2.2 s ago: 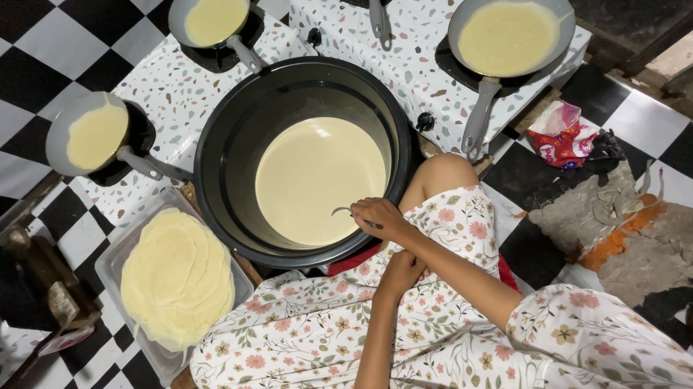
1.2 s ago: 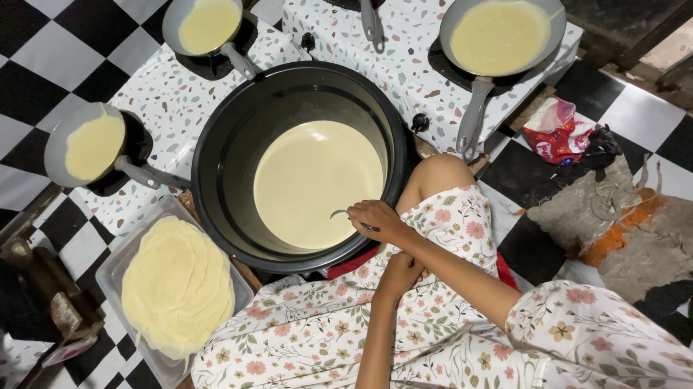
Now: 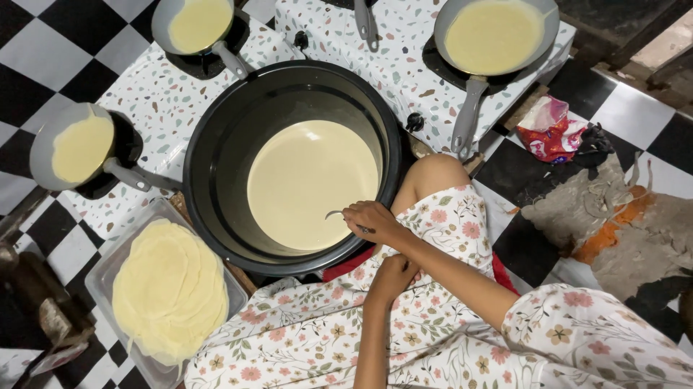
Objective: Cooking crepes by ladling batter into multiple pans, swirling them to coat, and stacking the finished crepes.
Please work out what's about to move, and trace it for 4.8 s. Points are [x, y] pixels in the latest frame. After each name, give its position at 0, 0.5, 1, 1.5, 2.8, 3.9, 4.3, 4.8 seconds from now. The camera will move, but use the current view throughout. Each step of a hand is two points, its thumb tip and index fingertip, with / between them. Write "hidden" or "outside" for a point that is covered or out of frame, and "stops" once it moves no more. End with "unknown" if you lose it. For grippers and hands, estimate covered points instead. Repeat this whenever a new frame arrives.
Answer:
long-handled metal ladle: [344, 216] [342, 215] [346, 212] [348, 200] [340, 193] [339, 205] [340, 203] [341, 199]
left hand: [417, 265]/[417, 278] [358, 246]/[349, 229] [354, 252]/[360, 247] [359, 254]/[365, 251] [364, 249]/[369, 244] [363, 241]/[366, 241] [364, 247]/[369, 246] [365, 248]/[367, 250]

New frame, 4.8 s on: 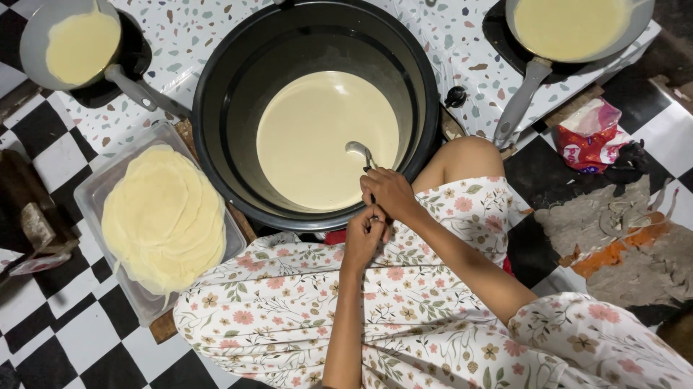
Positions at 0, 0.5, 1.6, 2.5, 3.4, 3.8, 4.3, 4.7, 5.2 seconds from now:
left hand: [384, 226]/[386, 228] [380, 221]/[393, 216] [381, 219]/[389, 219] [379, 222]/[391, 217] [376, 222]/[385, 223] [379, 223]/[384, 222] [377, 224]/[387, 221] [380, 219]/[388, 220] [384, 212]/[393, 214]

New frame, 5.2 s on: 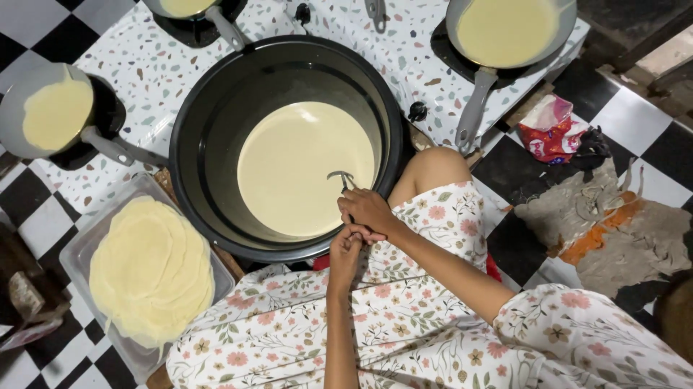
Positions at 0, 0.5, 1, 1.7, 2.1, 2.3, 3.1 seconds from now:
long-handled metal ladle: [345, 189] [345, 188] [341, 192] [322, 209] [320, 207] [323, 197] [326, 183]
small gray frying pan: [47, 110] [47, 110] [47, 110] [47, 110] [47, 110] [47, 110] outside
thin yellow crepe: [57, 113] [57, 113] [57, 113] [57, 113] [57, 113] [57, 113] [16, 137]
left hand: [364, 235]/[372, 235] [363, 235]/[371, 232] [366, 236]/[376, 232] [342, 231]/[353, 252] [352, 227]/[359, 245] [357, 221]/[363, 238] [365, 210]/[375, 223]
right hand: [342, 210]/[348, 210] [344, 207]/[349, 210] [343, 212]/[351, 212] [353, 231]/[339, 211] [179, 163]/[192, 169] [118, 125]/[140, 129] [96, 168]/[105, 166]

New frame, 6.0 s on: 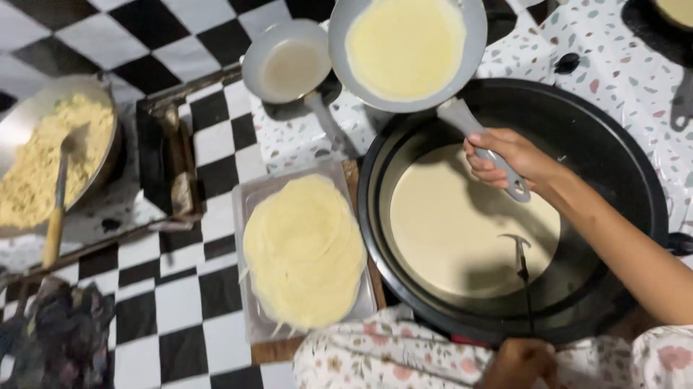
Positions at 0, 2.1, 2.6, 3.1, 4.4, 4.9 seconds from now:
long-handled metal ladle: [524, 276] hidden hidden [474, 280] [467, 290] [446, 285]
small gray frying pan: [407, 45] outside outside stops
gray frying pan: [640, 25] [640, 25] outside [500, 111] [443, 65] outside
thin yellow crepe: hidden hidden outside [519, 35] [268, 239] [268, 239]
right hand: [475, 136]/[472, 152] [484, 34]/[467, 57] [676, 54]/[672, 65] [577, 144]/[576, 160] [487, 132]/[494, 138] [686, 43]/[676, 57]

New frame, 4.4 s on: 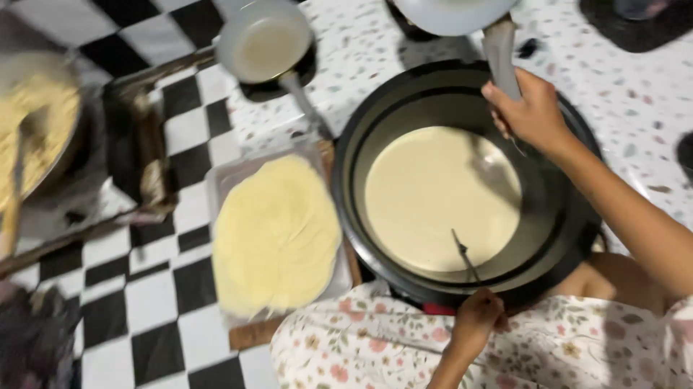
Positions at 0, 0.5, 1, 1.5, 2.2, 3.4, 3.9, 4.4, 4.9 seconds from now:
long-handled metal ladle: [463, 252] [441, 253] [426, 253] [473, 254] [452, 266] [457, 263] [477, 273] [496, 254] [510, 239]
gray frying pan: [455, 9] outside outside outside stops
large gray frying pan: hidden outside outside outside [436, 92] [617, 38] outside outside outside
thin yellow crepe: hidden outside outside outside [424, 118] [257, 243] stops
right hand: [487, 90]/[493, 96] [663, 10]/[654, 23] [649, 34]/[627, 55] outside [538, 295]/[521, 305] [590, 244]/[575, 240] outside [688, 283]/outside [520, 219]/[517, 235]

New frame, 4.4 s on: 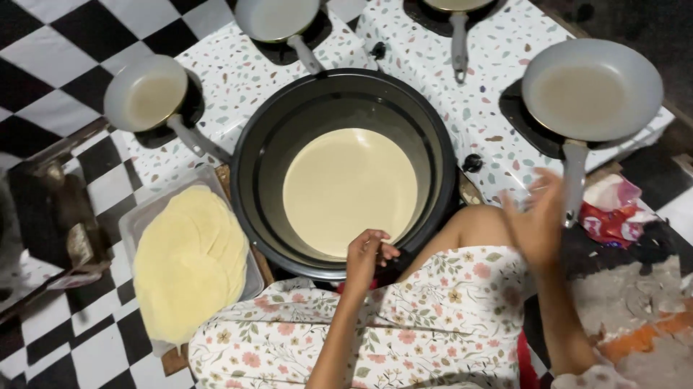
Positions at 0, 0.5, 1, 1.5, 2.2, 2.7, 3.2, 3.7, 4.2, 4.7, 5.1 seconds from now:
long-handled metal ladle: [393, 222] [410, 210] [324, 172] [359, 154] [361, 176] [358, 164] [345, 180] [320, 195] [347, 226] [365, 255] [387, 248]
small gray frying pan: [146, 93] [146, 93] [142, 95] [120, 82] [238, 160] [293, 181] [303, 193] [288, 175] [279, 180] [286, 210] [300, 217]
left hand: [377, 233]/[388, 239] [249, 193]/[252, 185] [180, 130]/[189, 138] [177, 146]/[174, 148] [281, 254]/[267, 248] [325, 263]/[322, 263] [351, 290]/[349, 289] [356, 295]/[353, 293] [322, 294]/[318, 288] [311, 298]/[309, 296] [321, 295]/[321, 297]
right hand: [504, 197]/[535, 169] [411, 192]/[415, 205] [332, 195]/[331, 194] [366, 170]/[369, 176] [382, 172]/[380, 182] [381, 160]/[384, 178] [379, 224]/[373, 222] [368, 248]/[363, 246] [393, 274]/[396, 277] [406, 293]/[403, 299] [428, 300]/[416, 289]

